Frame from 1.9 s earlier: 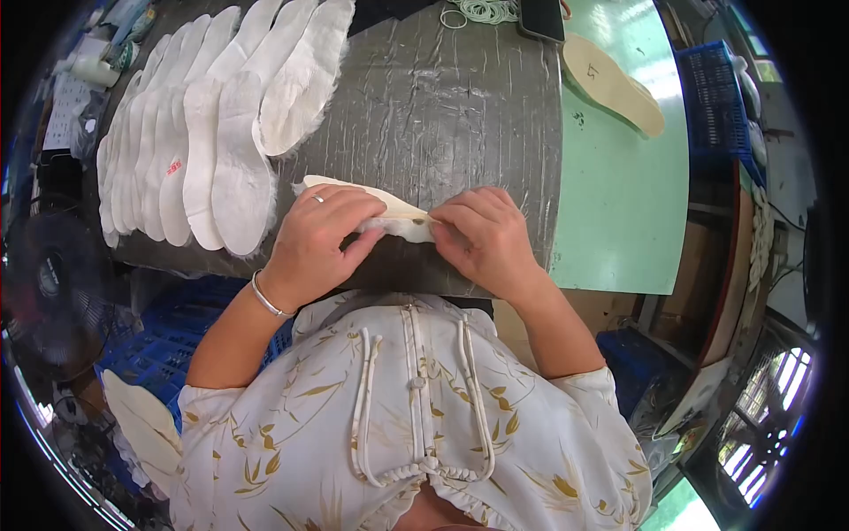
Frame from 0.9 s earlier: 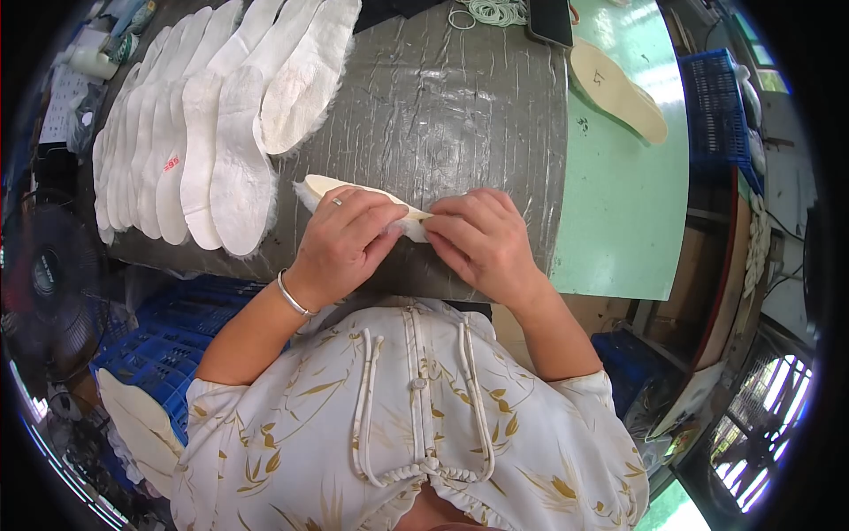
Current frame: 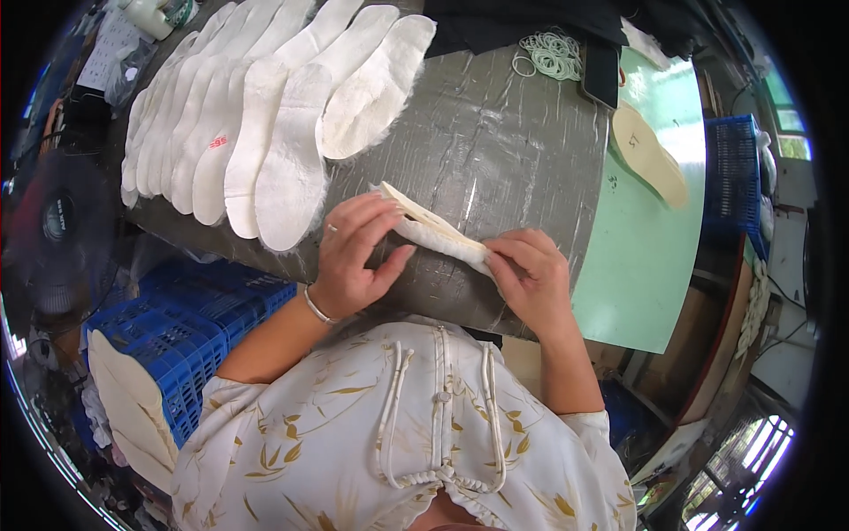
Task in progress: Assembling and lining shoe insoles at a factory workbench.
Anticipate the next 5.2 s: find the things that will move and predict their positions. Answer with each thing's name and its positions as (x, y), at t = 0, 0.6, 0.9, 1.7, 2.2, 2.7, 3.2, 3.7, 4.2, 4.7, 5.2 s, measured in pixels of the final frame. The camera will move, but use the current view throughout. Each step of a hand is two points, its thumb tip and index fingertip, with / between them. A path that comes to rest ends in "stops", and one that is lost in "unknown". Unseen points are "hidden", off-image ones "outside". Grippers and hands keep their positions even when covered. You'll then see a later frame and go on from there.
cream insole with white fur lining: (448, 240) (448, 237) (453, 240) (457, 238) (511, 190) (485, 190) (453, 215) (431, 262) (447, 258) stops
left hand: (405, 247)/(399, 215) (402, 234)/(417, 206) (419, 231)/(427, 219) (426, 217)/(437, 212) (425, 172)/(492, 149) (482, 146)/(510, 165) (456, 236)/(471, 206) (445, 284)/(465, 246) (507, 230)/(502, 230) (500, 226)/(496, 226) (498, 235)/(493, 234)
right hand: (490, 258)/(491, 247) (503, 263)/(502, 251) (505, 264)/(503, 250) (506, 258)/(503, 246) (533, 209)/(513, 193) (495, 197)/(476, 184) (577, 228)/(575, 208) (534, 273)/(515, 259) (519, 264)/(521, 254) (543, 262)/(532, 237) (539, 267)/(540, 257)

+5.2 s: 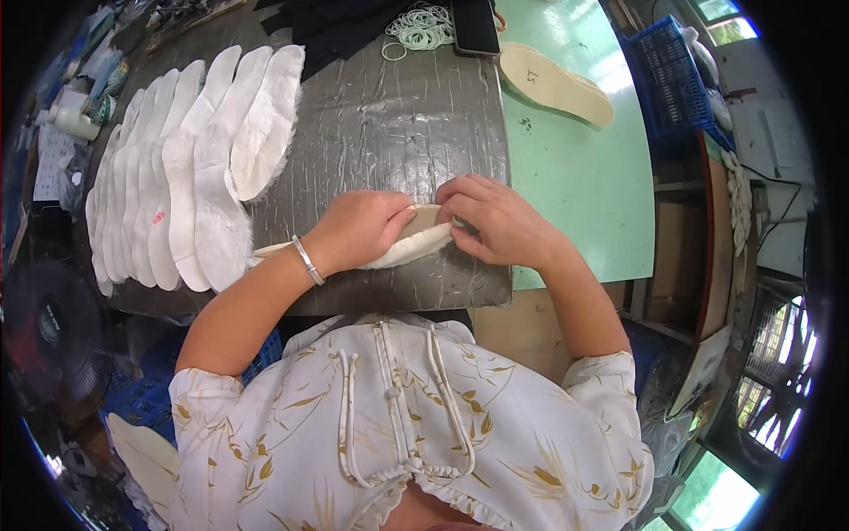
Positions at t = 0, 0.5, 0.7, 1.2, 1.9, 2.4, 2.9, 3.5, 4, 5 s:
cream insole with white fur lining: (371, 255) (388, 248) (396, 247) (391, 244) (401, 251) (386, 247) (379, 240) (376, 247) (366, 251) (375, 307)
left hand: (406, 216)/(405, 216) (410, 223)/(412, 218) (418, 227)/(423, 219) (394, 239)/(407, 224) (399, 259)/(417, 243) (400, 267)/(390, 234) (380, 259)/(382, 242) (383, 268)/(397, 259) (384, 256)/(377, 213) (380, 285)/(389, 273)
right hand: (457, 232)/(454, 222) (450, 222)/(452, 212) (452, 220)/(457, 211) (454, 241)/(455, 216) (454, 256)/(453, 244) (464, 253)/(454, 232) (459, 255)/(450, 232) (430, 227)/(429, 228) (429, 255)/(422, 242) (425, 300)/(427, 290)

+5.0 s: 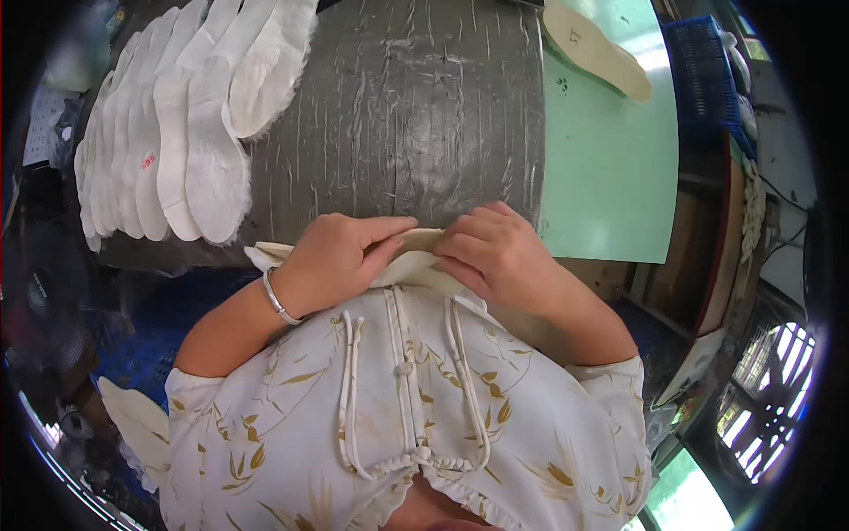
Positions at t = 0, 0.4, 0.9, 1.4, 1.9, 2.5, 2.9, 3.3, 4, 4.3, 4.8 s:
cream insole with white fur lining: (387, 265) (393, 275) (398, 268) (389, 251) (391, 250) (386, 248) (387, 248) (386, 237) (405, 209) (373, 199) (374, 197)
left hand: (394, 242)/(404, 228) (402, 266)/(416, 246) (397, 268)/(411, 247) (377, 251)/(396, 235) (377, 252)/(398, 235) (362, 250)/(386, 236) (368, 253)/(391, 241) (357, 244)/(382, 233) (397, 216)/(421, 206) (416, 208)/(428, 192) (372, 219)/(369, 167)
right hand: (444, 262)/(447, 252) (447, 261)/(445, 253) (449, 259)/(453, 234) (469, 248)/(470, 234) (464, 237)/(477, 226) (475, 241)/(478, 232) (475, 232)/(483, 227) (482, 241)/(473, 216) (492, 216)/(489, 202) (451, 221)/(449, 191) (459, 203)/(454, 192)

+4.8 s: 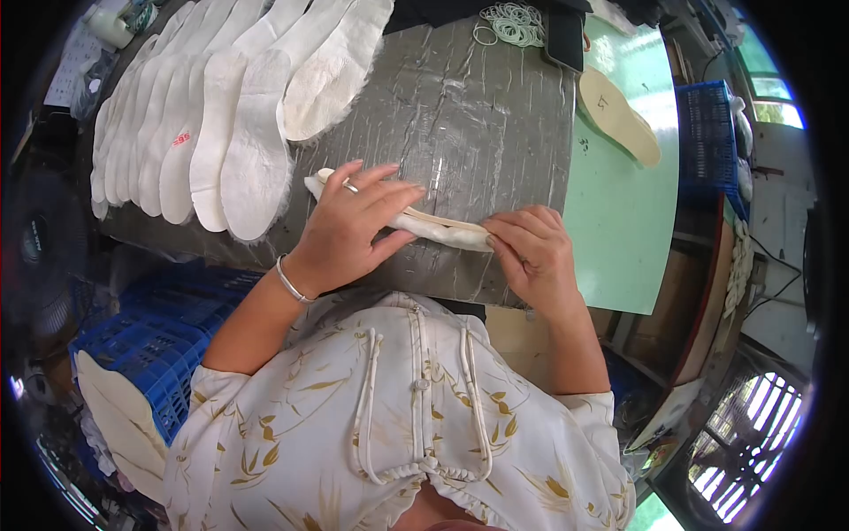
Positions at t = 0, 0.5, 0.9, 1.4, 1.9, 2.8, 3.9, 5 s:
cream insole with white fur lining: (417, 222) (426, 224) (433, 224) (421, 222) (430, 223) (428, 233) (432, 229) (445, 216)
left hand: (411, 242)/(418, 193) (414, 231)/(429, 209) (424, 231)/(437, 213) (381, 238)/(400, 192) (381, 229)/(386, 221) (386, 236)/(393, 227) (378, 242)/(382, 197) (392, 209)/(403, 168)
right hand: (492, 240)/(491, 229) (496, 244)/(494, 234) (455, 239)/(456, 218) (473, 236)/(467, 220) (474, 233)/(469, 217) (434, 240)/(435, 226) (436, 238)/(436, 223) (453, 225)/(448, 206)

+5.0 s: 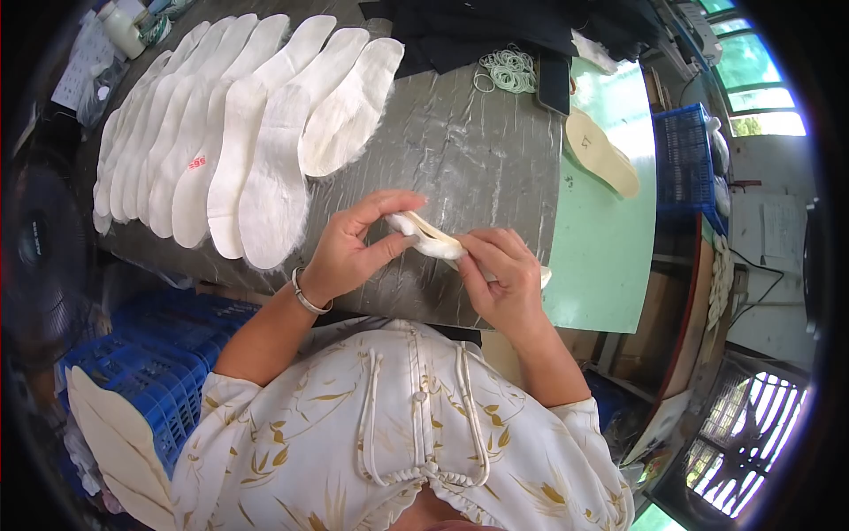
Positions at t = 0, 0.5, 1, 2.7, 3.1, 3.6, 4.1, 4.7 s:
cream insole with white fur lining: (455, 250) (470, 259) (468, 254) (471, 180) (473, 185) (615, 221) (582, 239) (532, 241)
left hand: (407, 243)/(418, 206) (414, 243)/(426, 225) (426, 250)/(438, 223) (313, 132)/(320, 117) (399, 139)/(399, 115) (559, 268)/(574, 136) (490, 199)/(514, 188) (465, 215)/(495, 208)
right hand: (461, 257)/(458, 241) (448, 261)/(452, 238) (457, 251)/(455, 238) (375, 260)/(351, 186) (469, 90)/(458, 83) (629, 194)/(619, 184) (610, 249)/(608, 229) (544, 253)/(568, 207)

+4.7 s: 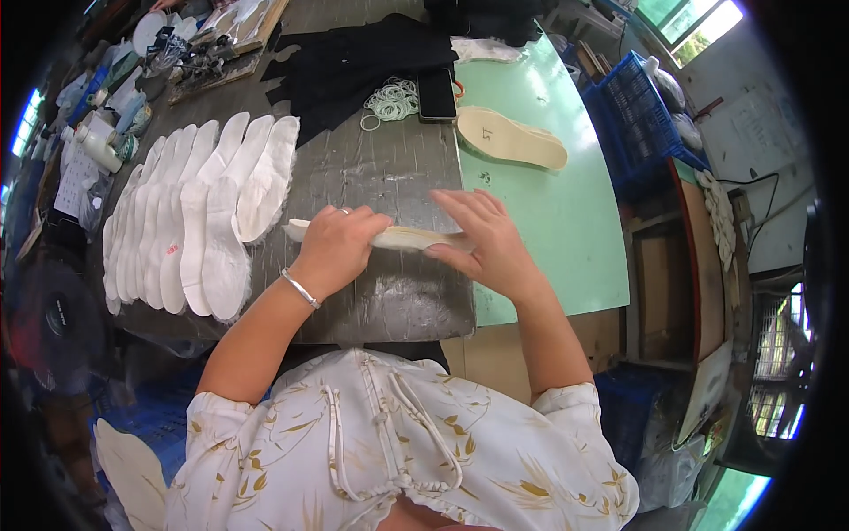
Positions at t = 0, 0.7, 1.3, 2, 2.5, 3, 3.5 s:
cream insole with white fur lining: (398, 239) (437, 219) (512, 147) (536, 173) (490, 156) stops
white fur insole liner: (222, 240) (222, 240) (222, 240) (222, 240) (222, 240) (225, 236) (220, 171)
left hand: (365, 240)/(388, 225) (395, 245)/(398, 194) (341, 267)/(333, 233) (449, 142)/(438, 173) (196, 199)/(195, 196) (212, 303)/(209, 289) (216, 298)/(212, 286)
right hand: (434, 248)/(437, 197) (478, 240)/(456, 212) (515, 176)/(526, 139) (510, 172)/(512, 150) (292, 297)/(291, 291) (248, 307)/(251, 304) (191, 142)/(204, 142)

